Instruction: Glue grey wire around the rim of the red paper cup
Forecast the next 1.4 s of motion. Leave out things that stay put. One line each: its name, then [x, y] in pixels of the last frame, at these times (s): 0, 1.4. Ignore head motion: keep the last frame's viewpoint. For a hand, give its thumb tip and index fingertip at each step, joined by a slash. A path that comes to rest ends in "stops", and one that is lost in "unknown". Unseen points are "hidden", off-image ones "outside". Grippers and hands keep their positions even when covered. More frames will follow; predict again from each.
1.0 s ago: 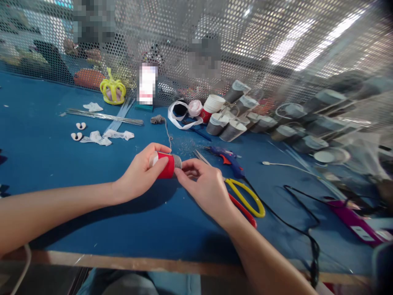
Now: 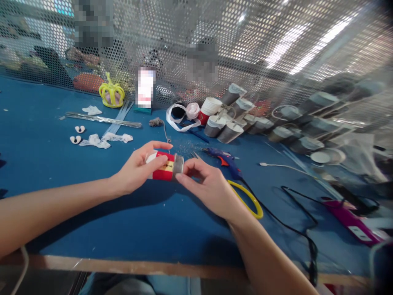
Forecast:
red paper cup: [165, 166] [163, 174]
left hand: [168, 154]/[171, 146] [165, 164]/[167, 167]
right hand: [178, 173]/[183, 177] [237, 148]/[244, 154]

